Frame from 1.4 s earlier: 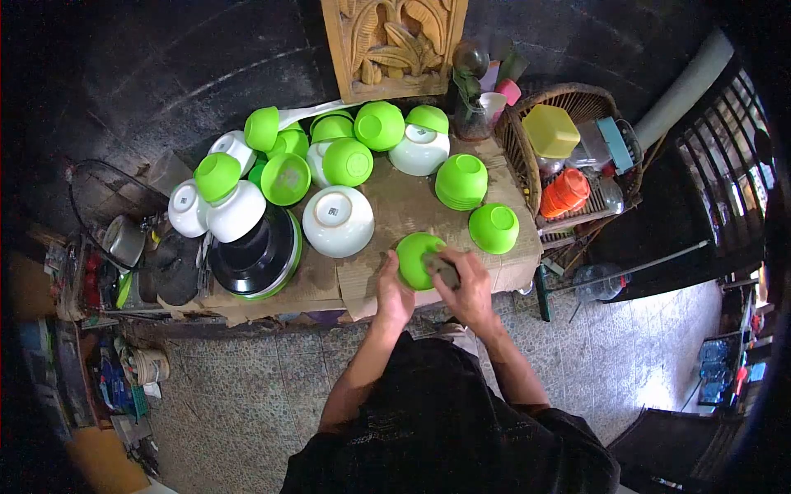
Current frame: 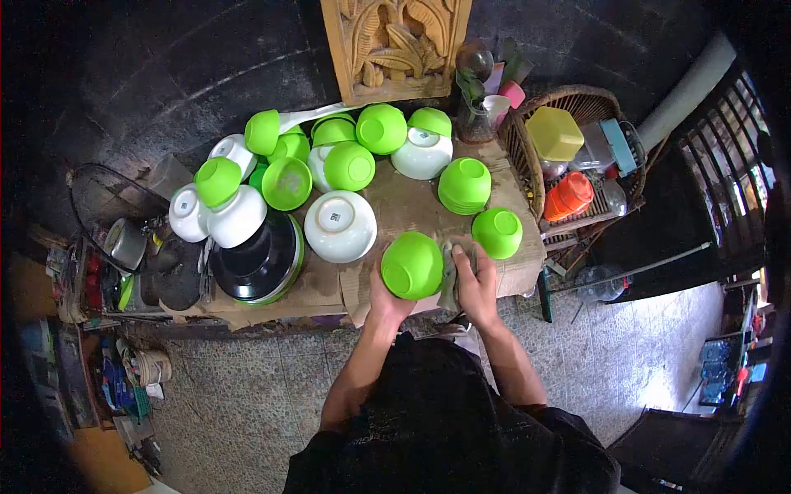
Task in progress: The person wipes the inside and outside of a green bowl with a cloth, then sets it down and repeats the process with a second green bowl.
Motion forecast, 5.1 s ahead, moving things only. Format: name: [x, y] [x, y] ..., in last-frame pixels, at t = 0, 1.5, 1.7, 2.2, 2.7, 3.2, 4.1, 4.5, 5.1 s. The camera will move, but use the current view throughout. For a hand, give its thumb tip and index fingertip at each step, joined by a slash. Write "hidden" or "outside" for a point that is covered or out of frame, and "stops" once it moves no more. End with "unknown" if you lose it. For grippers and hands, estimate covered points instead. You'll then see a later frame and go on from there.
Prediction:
green plastic bowl: [412, 266] [434, 266] [441, 255] [442, 259] [446, 261] [441, 262] stops
grey-brown cloth: [455, 274] [456, 257] [434, 266] [445, 281] [447, 275] [444, 279] [437, 292] [445, 295] [485, 244]
left hand: [384, 249]/[409, 236] [418, 255]/[422, 238] [409, 257]/[418, 242] [409, 251]/[420, 246] [434, 261]/[427, 244] [428, 260]/[423, 243] [418, 256]/[402, 243] [397, 251]/[412, 244] [402, 250]/[424, 242]
right hand: [456, 250]/[454, 239] [456, 260]/[457, 239] [428, 267]/[430, 250] [445, 297]/[438, 282] [443, 274]/[445, 262] [432, 284]/[430, 273] [429, 308]/[432, 282] [435, 311]/[431, 283] [481, 238]/[484, 227]

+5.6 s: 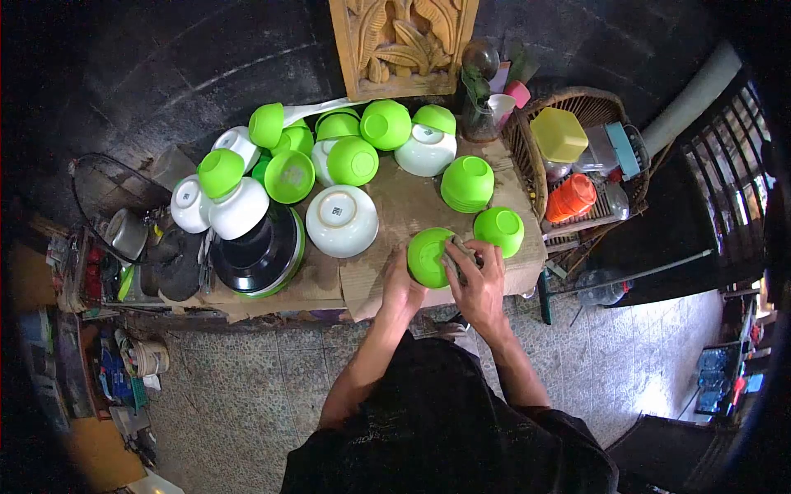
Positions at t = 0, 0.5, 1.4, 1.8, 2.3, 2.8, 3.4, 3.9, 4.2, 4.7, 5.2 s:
green plastic bowl: [433, 257] [443, 260] [460, 247] [511, 197] [501, 171] [506, 183] [508, 230] stops
green plastic bowl: [352, 161] [352, 161] [352, 161] [352, 161] [352, 161] [352, 161] [352, 161] [355, 154] [356, 157] [371, 155] [439, 255]
grey-brown cloth: [462, 261] [449, 266] [490, 274] [538, 251] [544, 264] [535, 258] [534, 260] [524, 265] [522, 268] [519, 273] [477, 256]
left hand: [402, 245]/[420, 238] [414, 251]/[428, 249] [450, 241]/[429, 217] [523, 224]/[495, 164] [514, 194]/[497, 143] [512, 204]/[499, 152] [513, 253]/[505, 199] [383, 154]/[359, 132] [374, 173]/[348, 138] [386, 156]/[356, 133] [431, 243]/[435, 235]
right hand: [449, 267]/[450, 246] [437, 282]/[428, 264] [479, 255]/[475, 245] [546, 235]/[545, 225] [552, 250]/[554, 239] [541, 245]/[542, 233] [539, 246]/[541, 233] [529, 251]/[532, 238] [525, 253]/[530, 240] [524, 257]/[527, 245] [477, 246]/[479, 233]

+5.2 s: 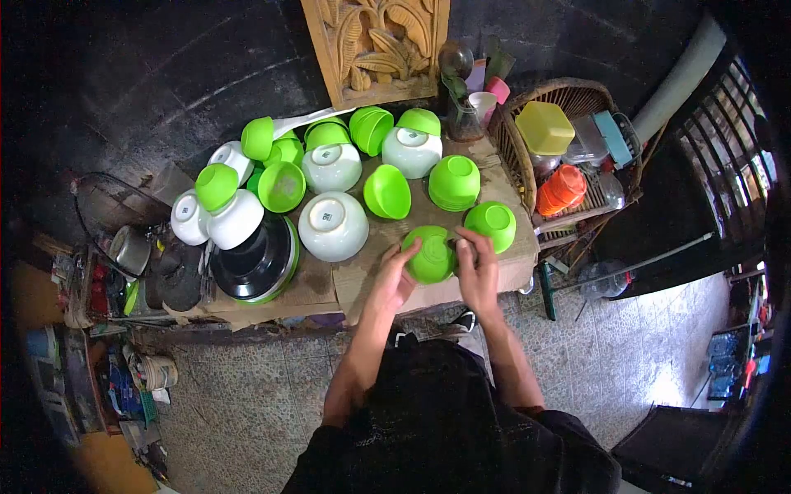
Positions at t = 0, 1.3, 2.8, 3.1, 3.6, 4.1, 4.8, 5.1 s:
green plastic bowl: [429, 254] [425, 256] [428, 258] [432, 247] [414, 235] [426, 249] stops
grey-brown cloth: [463, 252] [437, 254] [450, 240] [425, 254] [435, 270] [442, 247] [434, 256] [445, 261]
left hand: [417, 242]/[423, 235] [403, 246]/[415, 238] [406, 249]/[413, 250] [410, 247]/[419, 247] [379, 241]/[395, 225] [392, 243]/[411, 233] stops
right hand: [463, 242]/[464, 229] [433, 253]/[430, 231] [444, 241]/[447, 222] [426, 263]/[422, 238] [436, 279]/[432, 267] [444, 247]/[445, 227] [432, 264]/[429, 243] [445, 270]/[444, 250]

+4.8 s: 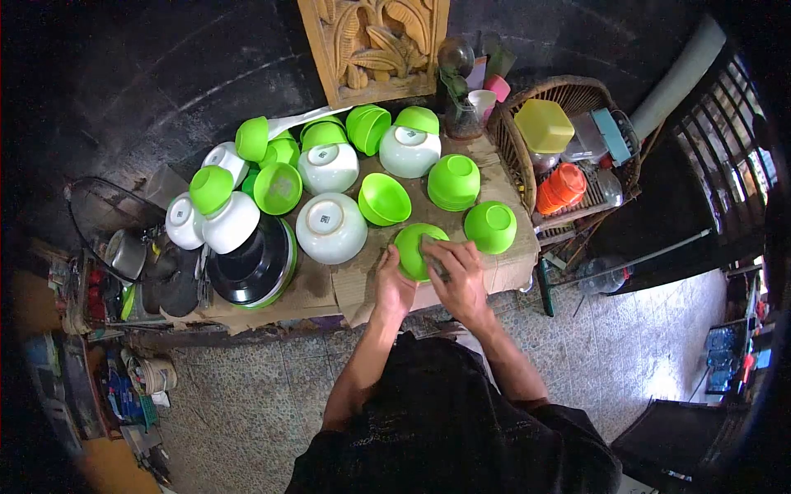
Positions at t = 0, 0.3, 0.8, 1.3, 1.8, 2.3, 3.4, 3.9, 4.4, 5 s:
green plastic bowl: [420, 251] [421, 251] [433, 255] [423, 236] [420, 246] [419, 258] [420, 263] [420, 255] [423, 259] [426, 266]
grey-brown cloth: [435, 258] [446, 263] [453, 247] [418, 272] [469, 256] [448, 281] [441, 260] [435, 282] [434, 275] [432, 256]
left hand: [389, 246]/[404, 236] [389, 244]/[406, 234] [416, 252]/[420, 259] [392, 244]/[403, 238] [388, 248]/[409, 232] [379, 239]/[406, 231] [421, 251]/[420, 231] [423, 254]/[419, 230] [423, 253]/[424, 233] [412, 251]/[423, 233]
right hand: [433, 267]/[430, 245] [447, 272]/[445, 252] [447, 247]/[449, 226] [421, 294]/[412, 275] [466, 251]/[473, 240] [420, 296]/[428, 269] [439, 270]/[433, 255] [418, 274]/[413, 267] [432, 278]/[431, 262] [427, 272]/[419, 257]

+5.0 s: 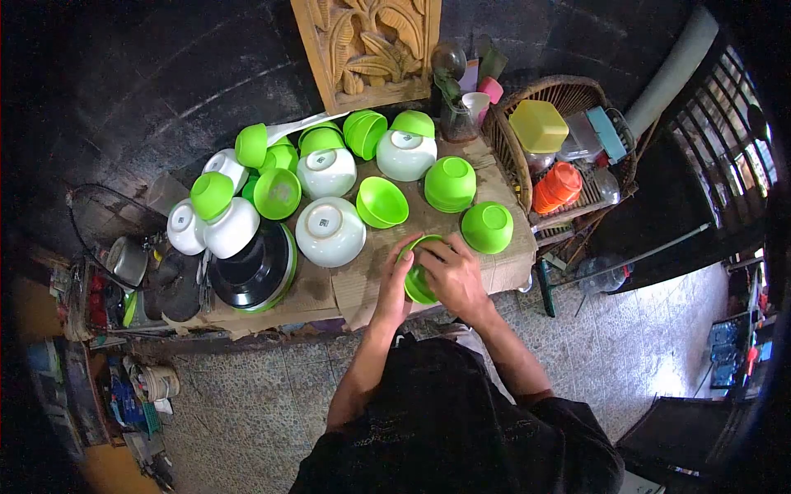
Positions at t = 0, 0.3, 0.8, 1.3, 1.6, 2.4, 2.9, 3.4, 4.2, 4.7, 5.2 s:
green plastic bowl: [424, 267] [420, 262] [434, 248] [495, 220] [493, 223] [487, 226] stops
green plastic bowl: [382, 203] [382, 203] [382, 203] [382, 203] [382, 203] [404, 186] [416, 255] [411, 255] [414, 249] [403, 249] [411, 239]
grey-brown cloth: [429, 256] [427, 279] [465, 291] [559, 251] [566, 242] [496, 234] [428, 252] [433, 250] [414, 268] [448, 247] [407, 250]
left hand: [409, 251]/[420, 234] [418, 254]/[416, 235] [459, 261]/[440, 225] [509, 235]/[507, 198] [512, 245]/[511, 206] [401, 204]/[397, 200] [386, 242]/[401, 236] [382, 240]/[399, 235] [379, 243]/[393, 236] [366, 236]/[388, 228] [384, 233]/[398, 243]
right hand: [425, 272]/[417, 258] [430, 280]/[429, 268] [460, 260]/[449, 252] [574, 240]/[559, 227] [581, 232]/[559, 216] [502, 222]/[490, 207] [427, 262]/[423, 240] [435, 259]/[430, 239] [415, 279]/[408, 258] [444, 249]/[444, 232] [407, 269]/[399, 248]

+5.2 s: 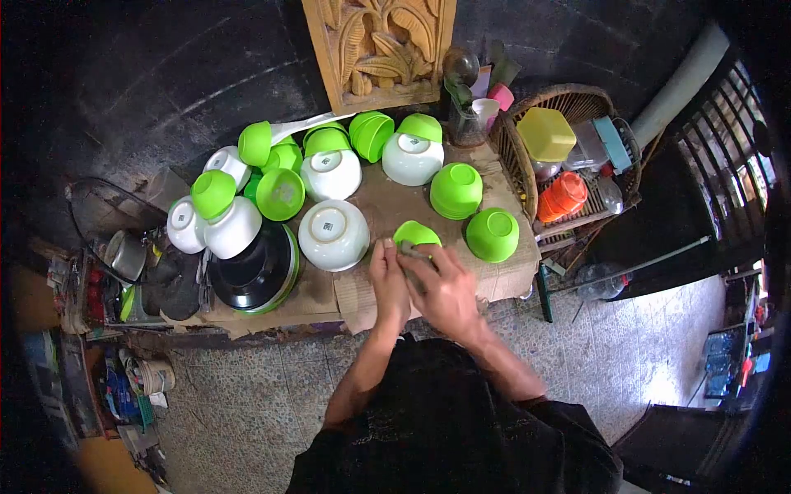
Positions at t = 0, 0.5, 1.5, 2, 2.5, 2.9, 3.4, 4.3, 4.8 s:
green plastic bowl: [417, 247] [409, 234] [414, 250] [415, 250] [424, 247] [416, 249] [418, 282] [418, 273] [409, 266]
grey-brown cloth: [414, 259] [431, 272] [441, 250] [452, 256] [426, 265] [442, 283] [453, 302] [443, 262] [433, 290]
left hand: [390, 241]/[403, 251] [378, 248]/[393, 237] [378, 246]/[394, 235] [380, 243]/[401, 236] [386, 245]/[400, 242] [387, 249]/[406, 238] [398, 262]/[419, 257] [415, 262]/[415, 239] [417, 262]/[409, 235]
right hand: [413, 279]/[406, 257] [426, 283]/[423, 270] [442, 262]/[440, 238] [446, 262]/[448, 241] [428, 285]/[417, 266] [438, 292]/[437, 281] [418, 303]/[423, 290] [444, 278]/[436, 266] [428, 289]/[429, 280]

